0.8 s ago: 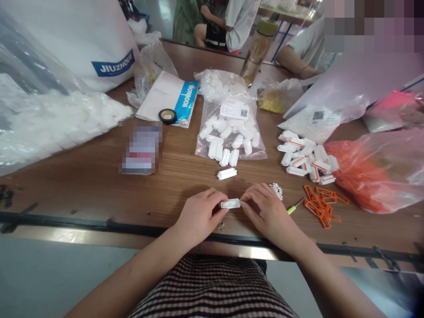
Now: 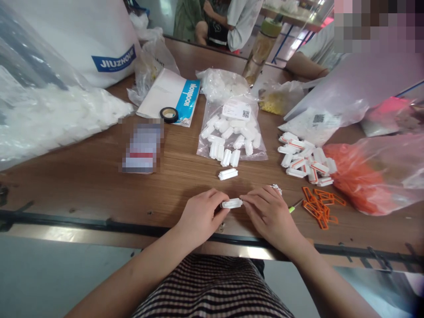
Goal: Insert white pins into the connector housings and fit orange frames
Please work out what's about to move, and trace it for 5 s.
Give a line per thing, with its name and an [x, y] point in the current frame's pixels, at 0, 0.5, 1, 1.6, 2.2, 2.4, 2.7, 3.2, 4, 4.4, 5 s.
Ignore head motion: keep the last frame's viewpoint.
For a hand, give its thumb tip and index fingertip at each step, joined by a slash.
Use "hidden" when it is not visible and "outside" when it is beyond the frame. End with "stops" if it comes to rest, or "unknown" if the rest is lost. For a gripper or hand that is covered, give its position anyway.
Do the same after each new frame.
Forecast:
right hand: [246, 203]/[240, 203] [250, 203]/[244, 202] [282, 191]/[279, 193] [285, 189]/[281, 190] [273, 192]/[274, 196] [248, 202]/[247, 207] [243, 203]/[242, 206] [242, 208]/[239, 207] [286, 194]/[284, 198] [277, 195]/[278, 200] [244, 206]/[242, 208]

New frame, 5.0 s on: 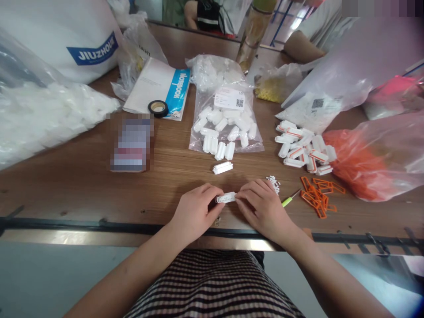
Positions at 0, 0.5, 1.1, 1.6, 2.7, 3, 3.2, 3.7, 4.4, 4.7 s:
green-handled pick tool: [287, 202] [287, 202] [287, 202] [287, 202] [287, 202] [287, 202] [287, 202] [287, 202] [284, 207] [335, 211]
right hand: [238, 199]/[237, 201] [238, 204]/[233, 202] [283, 184]/[279, 185] [285, 180]/[280, 181] [237, 197]/[238, 201] [236, 201]/[234, 203] [240, 203]/[233, 196] [232, 204]/[232, 206] [292, 206]/[291, 212] [307, 210]/[303, 212]

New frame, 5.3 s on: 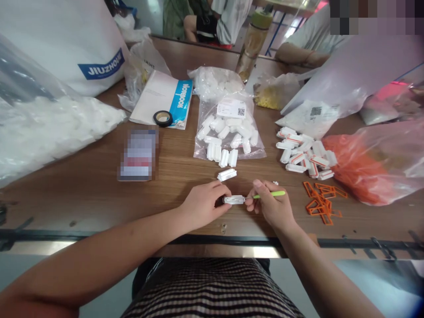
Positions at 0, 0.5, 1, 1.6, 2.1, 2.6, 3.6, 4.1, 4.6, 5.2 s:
green-handled pick tool: [273, 194] [272, 194] [267, 208] [270, 196] [270, 195] [268, 199] [265, 206] [272, 197] [270, 198] [276, 199]
right hand: [254, 182]/[250, 198] [254, 181]/[250, 198] [244, 195]/[246, 210] [251, 182]/[248, 199] [252, 181]/[248, 199] [248, 186]/[245, 202] [243, 192]/[243, 208] [253, 183]/[249, 201] [251, 184]/[247, 201] [256, 185]/[250, 202]

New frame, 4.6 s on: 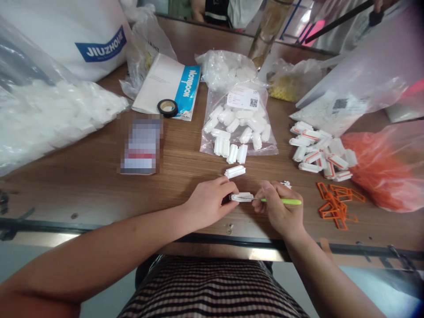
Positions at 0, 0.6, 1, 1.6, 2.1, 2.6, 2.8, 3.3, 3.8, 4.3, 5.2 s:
green-handled pick tool: [286, 201] [294, 202] [291, 202] [283, 205] [288, 203] [290, 204] [288, 203] [287, 210] [295, 204] [289, 202] [288, 203]

